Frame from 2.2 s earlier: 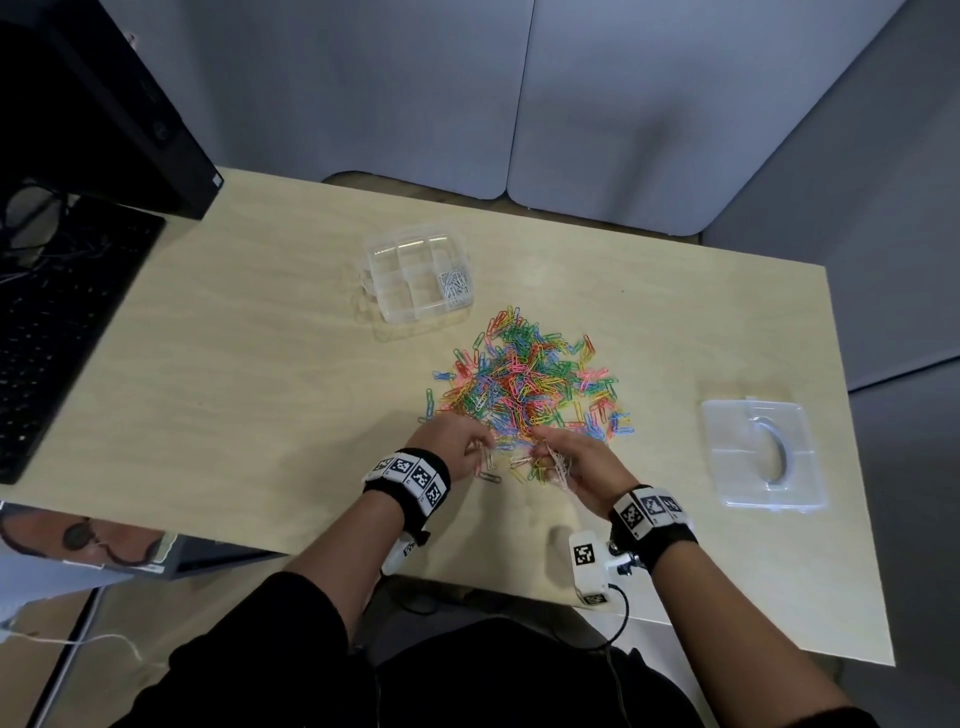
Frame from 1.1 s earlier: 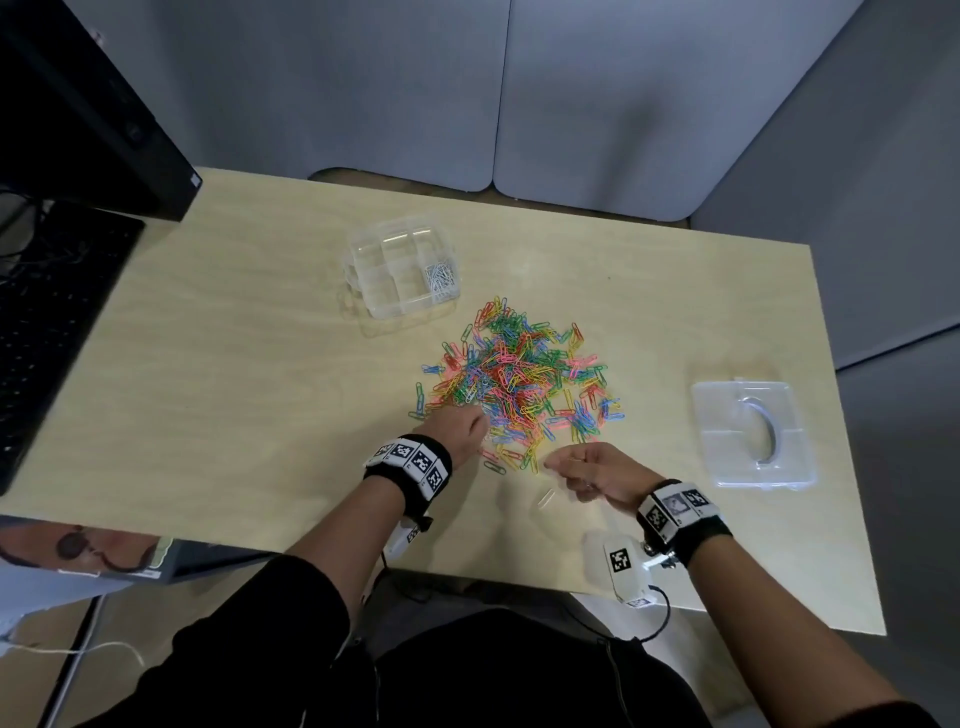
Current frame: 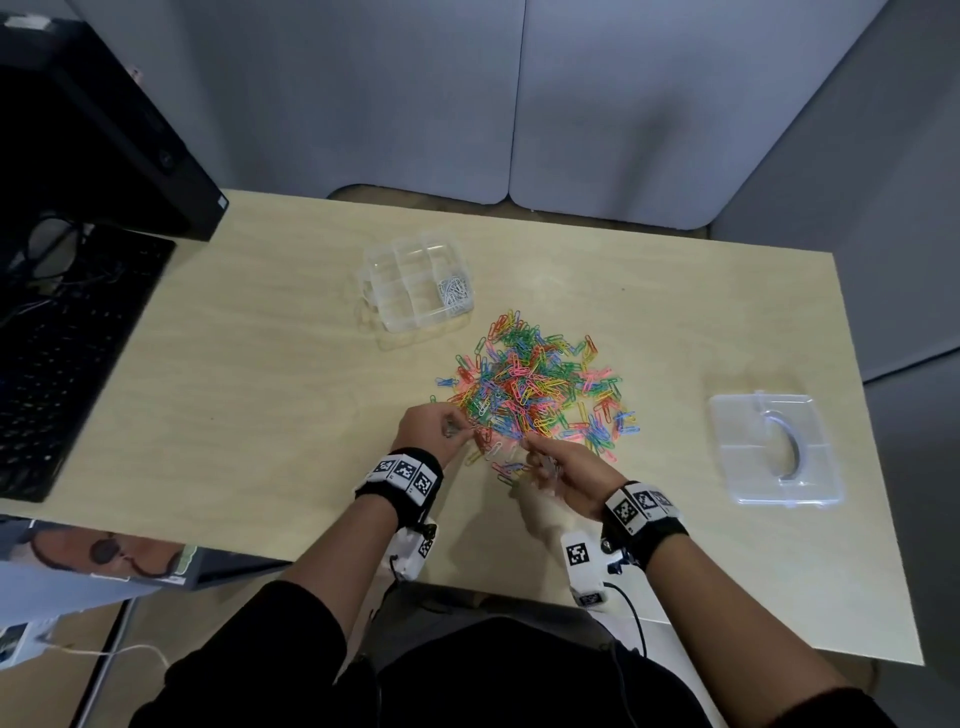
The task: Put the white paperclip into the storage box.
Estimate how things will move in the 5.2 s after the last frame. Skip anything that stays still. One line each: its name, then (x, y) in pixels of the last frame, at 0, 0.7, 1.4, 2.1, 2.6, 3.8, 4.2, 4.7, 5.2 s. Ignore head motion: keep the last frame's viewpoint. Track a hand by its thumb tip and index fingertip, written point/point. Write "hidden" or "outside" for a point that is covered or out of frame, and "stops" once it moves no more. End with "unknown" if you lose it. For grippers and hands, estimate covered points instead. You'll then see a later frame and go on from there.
bunch of white paperclips: (547, 467) (541, 440) (535, 415) (535, 424) (543, 422) hidden hidden hidden hidden
bunch of white paperclips: (450, 429) hidden hidden (473, 408) hidden hidden hidden hidden hidden
left hand: (474, 431)/(469, 431) (476, 427)/(466, 439) (465, 389)/(472, 403) (480, 404)/(485, 405) (466, 396)/(460, 403) (451, 255)/(456, 263) (440, 244)/(447, 273) (445, 337)/(441, 350) (486, 406)/(479, 400)
right hand: (527, 438)/(523, 449) (514, 453)/(520, 462) (496, 411)/(504, 431) (528, 399)/(521, 408) (531, 393)/(515, 393) (482, 254)/(491, 276) (467, 253)/(465, 267) (446, 266)/(450, 277) (493, 365)/(495, 351)

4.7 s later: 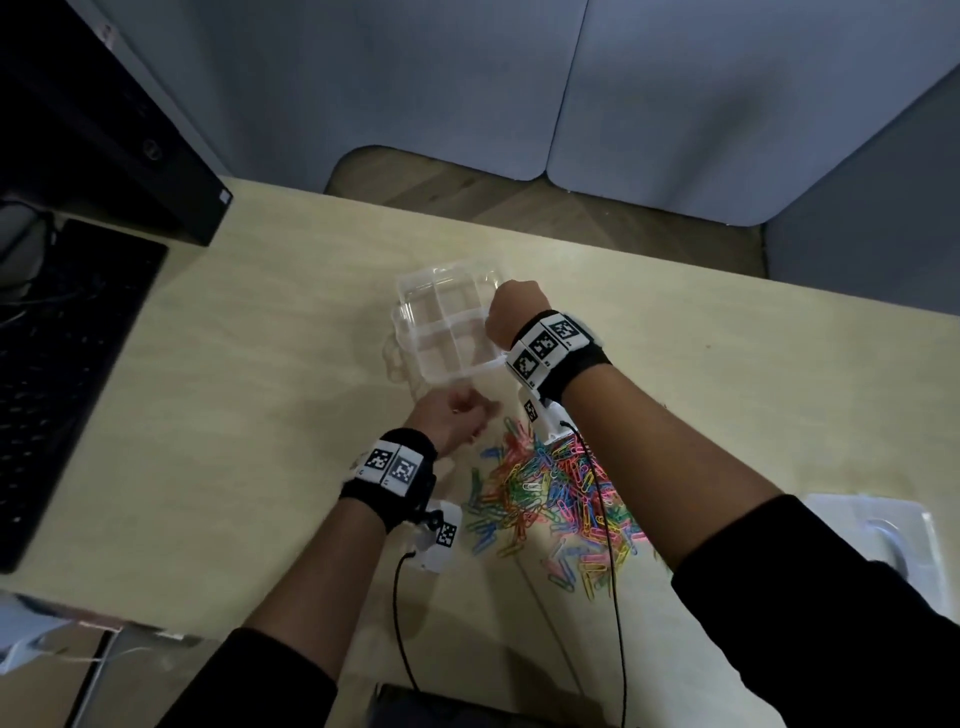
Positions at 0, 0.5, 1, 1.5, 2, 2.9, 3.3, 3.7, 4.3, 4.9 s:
bunch of white paperclips: hidden hidden hidden hidden (605, 464) (587, 536) (582, 543) (577, 494) hidden hidden
left hand: (499, 407)/(490, 419) (542, 495)/(534, 486) (526, 486)/(536, 467) (503, 482)/(525, 470) (494, 519)/(485, 518) (501, 488)/(497, 494) (525, 509)/(515, 509) (512, 494)/(501, 504) (519, 517)/(506, 503) (520, 481)/(509, 490)
right hand: (503, 312)/(504, 325) (556, 449)/(559, 432) (620, 474)/(610, 466) (582, 474)/(588, 462) (587, 468)/(588, 467) (571, 557)/(565, 544) (561, 543)/(562, 546) (572, 476)/(551, 462) (562, 454)/(552, 444) (570, 448)/(584, 450)

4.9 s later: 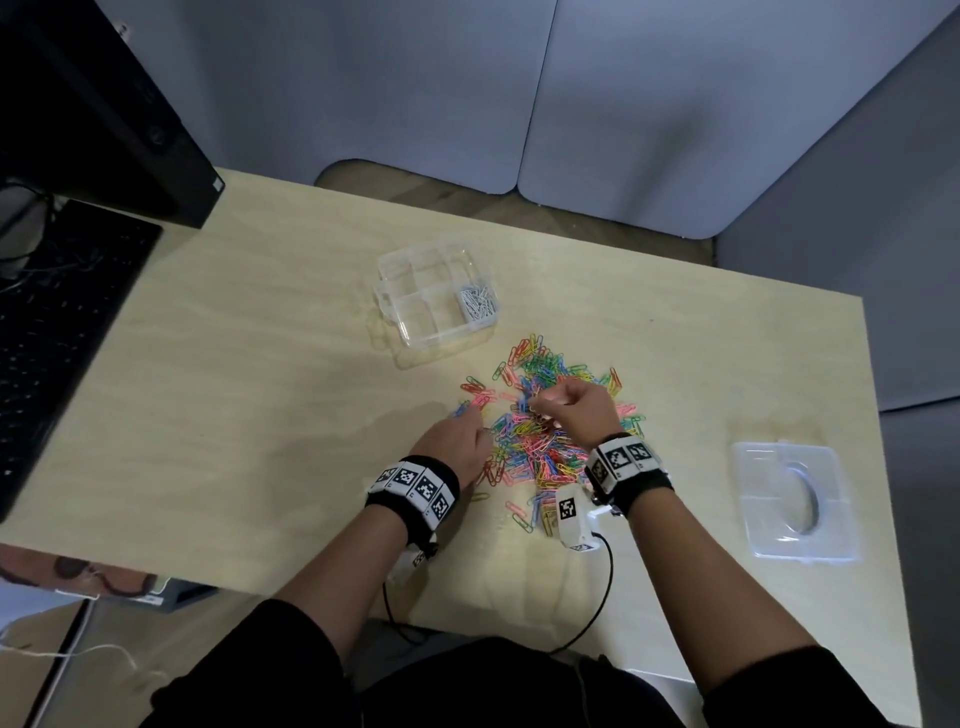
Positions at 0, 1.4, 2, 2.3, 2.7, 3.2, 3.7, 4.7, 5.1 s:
bunch of white paperclips: hidden hidden hidden (590, 486) (571, 449) (596, 470) (588, 444) hidden hidden
bunch of white paperclips: hidden hidden (530, 433) (525, 434) (519, 436) (516, 429) (510, 429) (526, 418) (532, 414)
left hand: (486, 428)/(476, 437) (571, 438)/(564, 424) (548, 432)/(539, 426) (525, 431)/(506, 441) (528, 436)/(532, 438) (531, 430)/(524, 433) (530, 437)/(521, 441) (528, 410)/(516, 431) (538, 417)/(552, 413)
right hand: (530, 400)/(543, 403) (593, 419)/(613, 452) (561, 478)/(583, 493) (579, 468)/(564, 463) (559, 452)/(564, 450) (582, 454)/(581, 453) (577, 445)/(574, 450) (586, 420)/(595, 427) (567, 419)/(565, 414)

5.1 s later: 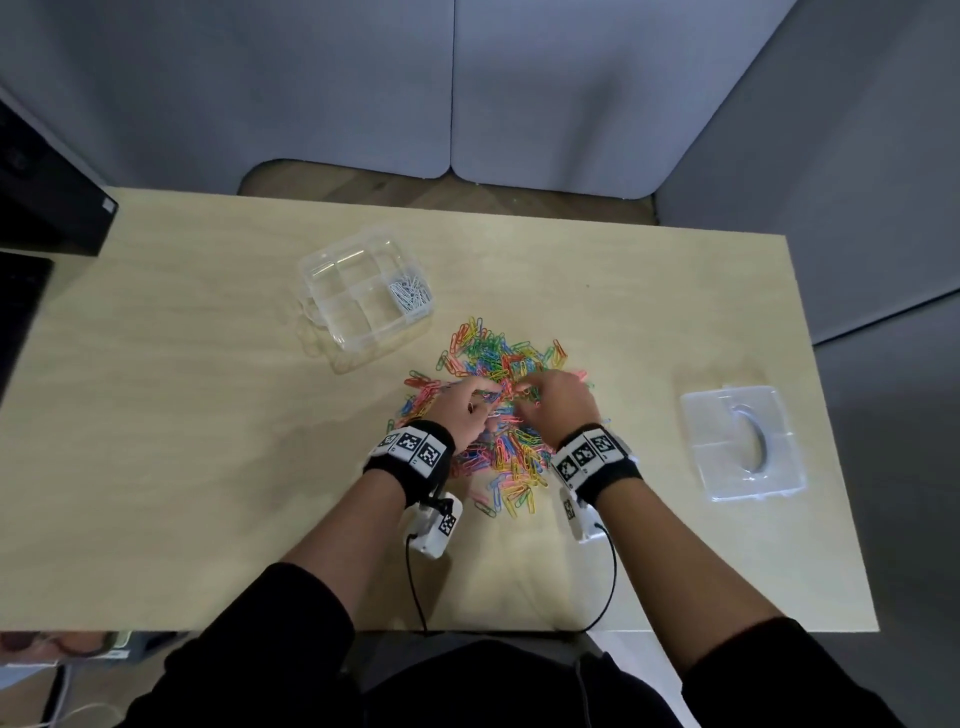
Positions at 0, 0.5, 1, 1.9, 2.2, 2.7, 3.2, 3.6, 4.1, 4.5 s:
bunch of white paperclips: (478, 399) (481, 383) hidden hidden hidden hidden hidden hidden hidden (449, 460)
left hand: (485, 402)/(498, 396) (498, 386)/(496, 382) (481, 368)/(468, 379) (506, 374)/(514, 362) (536, 410)/(552, 392) (538, 415)/(533, 409) (514, 482)/(494, 462) (526, 480)/(529, 459) (458, 450)/(440, 413) (471, 474)/(464, 455)
right hand: (515, 399)/(512, 393) (514, 399)/(513, 398) (546, 398)/(545, 402) (577, 408)/(564, 391) (605, 411)/(590, 401) (555, 430)/(564, 441) (560, 429)/(569, 437) (569, 431)/(575, 423) (556, 440)/(559, 430) (565, 418)/(575, 418)

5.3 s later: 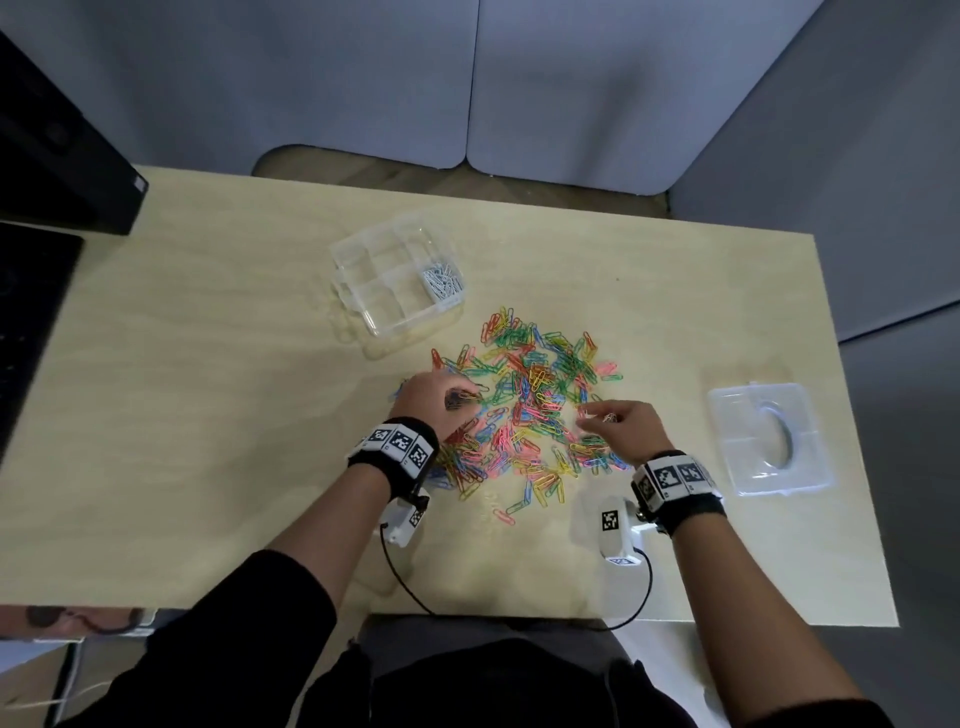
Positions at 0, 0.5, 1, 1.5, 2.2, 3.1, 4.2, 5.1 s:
bunch of white paperclips: (606, 417) (600, 417) (576, 422) (553, 407) (524, 389) hidden hidden hidden
bunch of white paperclips: (454, 398) (442, 399) (433, 399) (424, 399) hidden (423, 335) hidden hidden
left hand: (478, 405)/(477, 393) (466, 396)/(462, 393) (470, 383)/(464, 388) (449, 402)/(446, 405) (430, 370)/(443, 381) (425, 304)/(446, 315) (418, 338)/(441, 331) (441, 414)/(447, 402)
right hand: (578, 420)/(580, 410) (570, 416)/(577, 424) (573, 412)/(560, 404) (477, 387)/(483, 401) (510, 396)/(513, 403) (511, 335)/(504, 343) (490, 279)/(463, 256) (553, 443)/(545, 435)

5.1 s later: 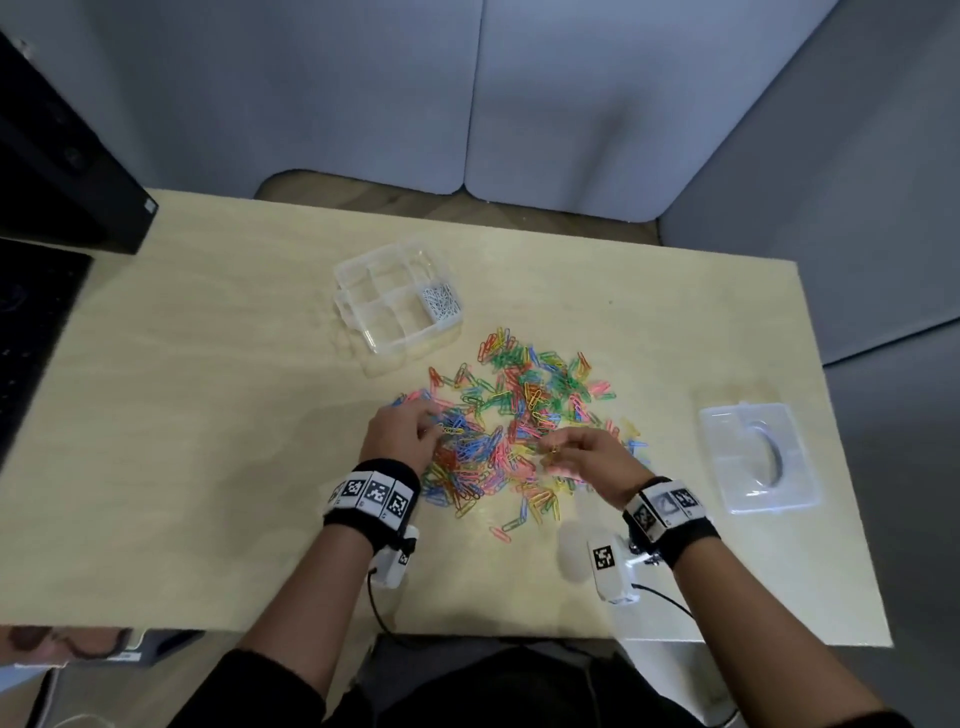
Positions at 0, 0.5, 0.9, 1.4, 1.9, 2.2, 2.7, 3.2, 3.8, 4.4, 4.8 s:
bunch of yellow paperclips: hidden (582, 481) (581, 469) (571, 468) (561, 468) (566, 459) (574, 443) (584, 436) (547, 395) (592, 411) (566, 413)
left hand: (438, 431)/(445, 419) (481, 461)/(485, 441) (503, 465)/(511, 448) (499, 428)/(496, 451) (520, 449)/(515, 451) (499, 434)/(507, 429) (500, 421)/(487, 442) (521, 435)/(499, 436) (488, 424)/(475, 431) (511, 407)/(506, 421) (538, 387)/(528, 392)
right hand: (548, 460)/(540, 452) (556, 492)/(563, 475) (564, 471)/(565, 471) (564, 461)/(583, 472) (546, 479)/(553, 471) (553, 462)/(561, 468) (545, 444)/(546, 444) (554, 435)/(554, 440) (535, 395)/(542, 399) (583, 387)/(576, 406) (546, 421)/(547, 415)

